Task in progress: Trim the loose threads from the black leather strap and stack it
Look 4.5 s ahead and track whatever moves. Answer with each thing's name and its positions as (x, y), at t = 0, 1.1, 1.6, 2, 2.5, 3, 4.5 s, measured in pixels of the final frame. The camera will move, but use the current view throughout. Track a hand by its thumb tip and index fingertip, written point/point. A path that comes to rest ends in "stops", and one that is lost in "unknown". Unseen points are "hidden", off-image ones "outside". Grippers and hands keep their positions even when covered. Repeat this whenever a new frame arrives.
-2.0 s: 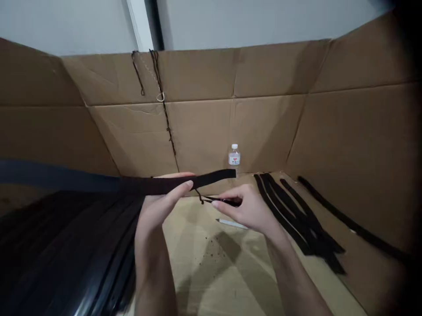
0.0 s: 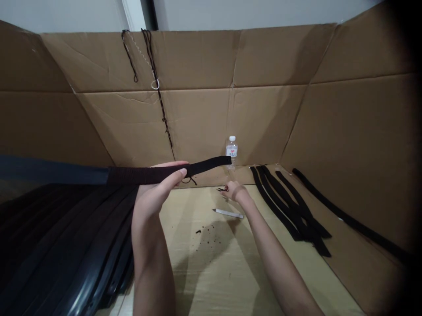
black strap with brown wrapped middle: hidden (132, 176) (141, 174) (165, 174) (173, 179) (173, 177) (187, 148)
black thread snips: (225, 190) (225, 199) stops
right hand: (221, 194)/(226, 193) (212, 209)/(217, 209) (194, 189)/(198, 178) (212, 178)/(210, 181) (213, 188)/(220, 195) (213, 187)/(228, 189) (214, 173)/(213, 193)

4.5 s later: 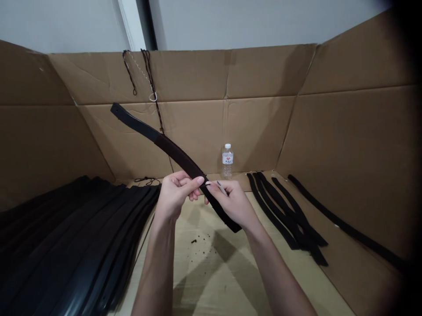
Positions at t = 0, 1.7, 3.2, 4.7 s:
black strap with brown wrapped middle: (181, 158) (175, 169) (188, 177) (158, 186)
white craft knife: (222, 189) (227, 181) (244, 172) (252, 171)
left hand: (206, 178)/(198, 186) (205, 184)/(198, 173) (213, 191)/(208, 182) (197, 191)/(189, 182)
right hand: (206, 183)/(206, 202) (209, 184)/(204, 198) (225, 172)/(227, 188) (247, 170)/(244, 165)

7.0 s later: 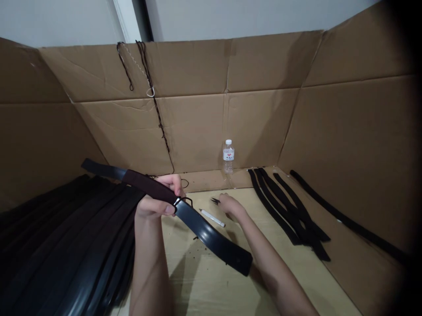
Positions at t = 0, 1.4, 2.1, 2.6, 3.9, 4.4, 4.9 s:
black strap with brown wrapped middle: (152, 188) (154, 189) (158, 188) (157, 187) (156, 192) (148, 197) (165, 177)
black thread snips: (219, 202) (201, 211) (202, 209) (209, 203) (209, 211) (215, 198) (218, 196)
left hand: (169, 212)/(173, 195) (155, 204)/(159, 192) (165, 208)/(167, 194) (171, 210)/(174, 196) (165, 213)/(166, 194) (178, 220)/(170, 203) (189, 200)/(180, 185)
right hand: (214, 205)/(216, 205) (196, 213)/(199, 213) (199, 211)/(198, 210) (207, 206)/(204, 207) (204, 213)/(204, 214) (197, 220)/(201, 208) (198, 217)/(204, 208)

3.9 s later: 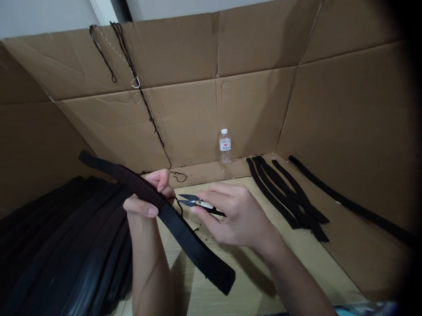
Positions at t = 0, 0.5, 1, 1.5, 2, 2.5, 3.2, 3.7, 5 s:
black strap with brown wrapped middle: (144, 190) (134, 196) (152, 174) (159, 157) (165, 156) (153, 154) (148, 154) stops
black thread snips: (201, 205) (208, 191) (209, 189) (213, 183) (205, 183) (211, 174) (208, 178) stops
left hand: (155, 211)/(155, 191) (168, 217)/(160, 200) (180, 195)/(170, 181) (183, 181)/(178, 159) (191, 174)/(183, 156) (182, 178)/(170, 156) (178, 179)/(168, 156) stops
right hand: (196, 207)/(197, 208) (188, 215)/(194, 202) (188, 213)/(197, 203) (191, 197)/(199, 191) (197, 191)/(200, 184) (207, 172)/(204, 182) (202, 172)/(200, 185) stops

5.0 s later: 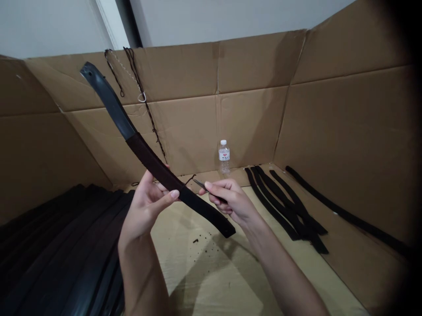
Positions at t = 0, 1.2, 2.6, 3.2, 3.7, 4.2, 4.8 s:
black strap with brown wrapped middle: (154, 164) (157, 164) (179, 174) (182, 213) (184, 215) (178, 218) (174, 212)
black thread snips: (210, 190) (208, 192) (222, 205) (229, 213) stops
white craft knife: (208, 219) (208, 219) (208, 219) (201, 225) (215, 216) (206, 212) (194, 206)
left hand: (182, 191)/(172, 167) (184, 194)/(176, 170) (193, 190)/(187, 174) (190, 222)/(186, 209) (190, 238)/(192, 215) (186, 243)/(188, 218) (188, 224)/(182, 209)
right hand: (204, 182)/(200, 195) (202, 187)/(202, 199) (220, 206)/(218, 205) (212, 223)/(208, 222) (221, 209)/(229, 220) unknown

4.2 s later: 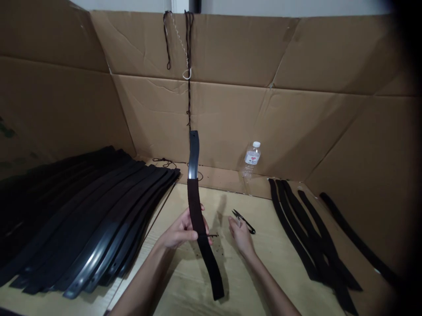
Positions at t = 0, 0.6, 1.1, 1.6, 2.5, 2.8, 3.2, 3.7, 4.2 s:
black strap with brown wrapped middle: (195, 208) (191, 200) (191, 198) (191, 199) (190, 198) (190, 199) (184, 195) stops
white craft knife: (240, 224) (229, 224) (219, 228) stops
left hand: (199, 237)/(204, 211) (202, 217)/(198, 199) (205, 216)/(197, 199) (203, 217)/(196, 199) (204, 217)/(197, 199) (204, 219)/(198, 201) (203, 216)/(195, 195) (203, 218)/(194, 199) (203, 218)/(195, 199)

